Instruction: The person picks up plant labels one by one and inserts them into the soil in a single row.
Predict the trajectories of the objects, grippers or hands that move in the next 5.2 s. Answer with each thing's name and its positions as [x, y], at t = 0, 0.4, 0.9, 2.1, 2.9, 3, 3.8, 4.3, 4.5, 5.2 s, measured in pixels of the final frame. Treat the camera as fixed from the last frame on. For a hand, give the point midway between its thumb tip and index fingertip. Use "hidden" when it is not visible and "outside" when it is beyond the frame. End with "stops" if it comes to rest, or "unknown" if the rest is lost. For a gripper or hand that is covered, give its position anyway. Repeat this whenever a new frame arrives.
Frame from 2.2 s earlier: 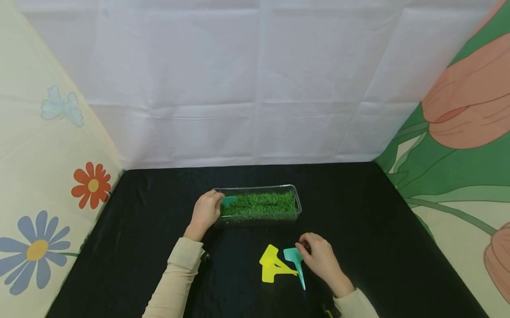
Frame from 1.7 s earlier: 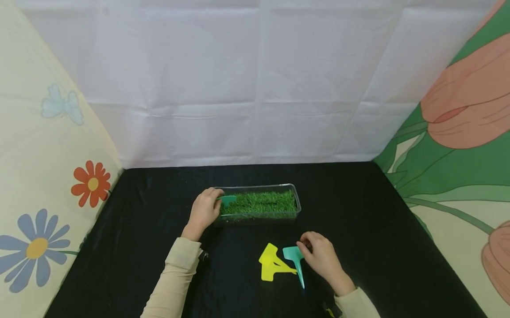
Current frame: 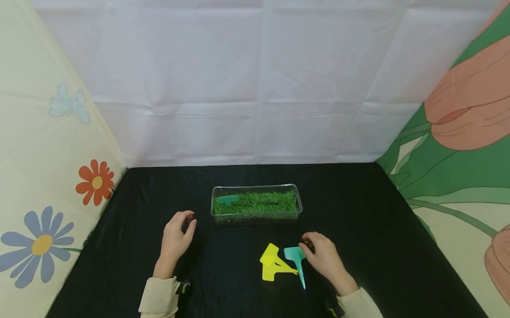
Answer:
teal plant label: [295, 258] [295, 258] [295, 258] [297, 258] [297, 257] [297, 256] [291, 241] [286, 234] [284, 231] [277, 229]
left hand: [205, 218] [199, 223] [199, 225] [201, 224] [201, 225] [201, 225] [207, 221] [209, 219] [209, 219] [233, 215]
right hand: [311, 244] [312, 248] [311, 253] [313, 256] [314, 247] [313, 247] [310, 236] [305, 230] [303, 228] [295, 227]

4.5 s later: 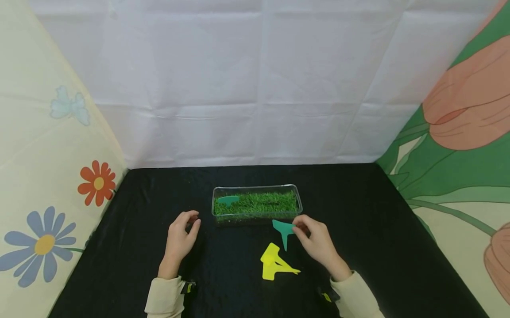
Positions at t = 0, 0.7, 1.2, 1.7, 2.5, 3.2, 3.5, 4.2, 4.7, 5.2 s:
teal plant label: [284, 231] [277, 228] [273, 226] [270, 225] [269, 227] [266, 225] [261, 217] [251, 197] [246, 195] [246, 195]
left hand: [210, 218] [233, 215] [253, 212] [269, 217] [277, 222] [274, 221] [269, 213] [256, 194] stops
right hand: [303, 228] [295, 226] [292, 225] [288, 224] [285, 224] [286, 226] [290, 231] [295, 236] stops

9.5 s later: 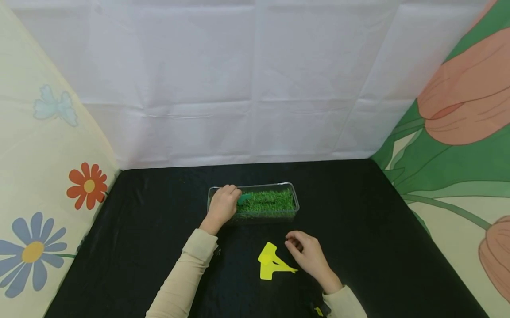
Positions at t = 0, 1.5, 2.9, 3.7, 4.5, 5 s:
left hand: [250, 195] [247, 192] [215, 215] [207, 220] [209, 221] [210, 223]
right hand: [297, 243] [297, 242] [286, 244] [282, 247] stops

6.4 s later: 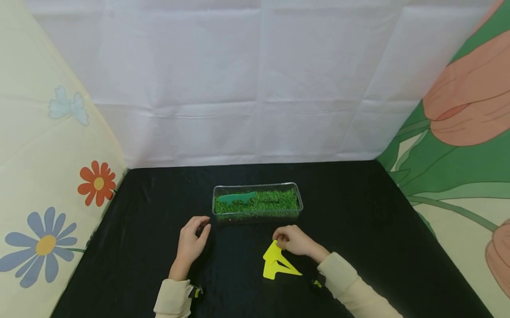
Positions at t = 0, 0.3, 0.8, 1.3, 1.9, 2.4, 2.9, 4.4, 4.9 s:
yellow plant label: [275, 253] [275, 249] [273, 233] [272, 230] [272, 230] [272, 227] [272, 227] [275, 215] [275, 203]
left hand: [220, 223] [222, 223] [246, 225] [271, 227] [274, 228] [274, 226] [275, 226] [233, 218] [210, 214]
right hand: [286, 243] [287, 239] [287, 225] [287, 222] [287, 223] [286, 223] [285, 225] [290, 213] [290, 202]

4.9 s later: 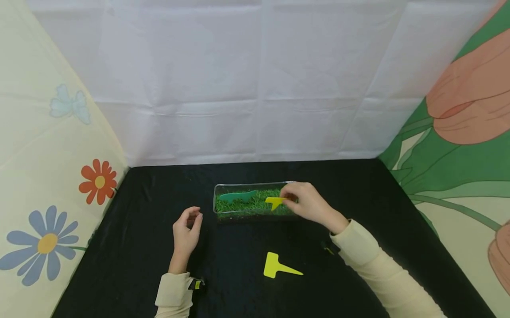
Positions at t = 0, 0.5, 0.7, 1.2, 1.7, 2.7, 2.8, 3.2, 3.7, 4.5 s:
yellow plant label: [276, 201] [273, 193] [271, 192] [266, 191] stops
right hand: [291, 201] [289, 192] [286, 191] [281, 189] [278, 190] [278, 193] [278, 193] [277, 192] [278, 193] [286, 194]

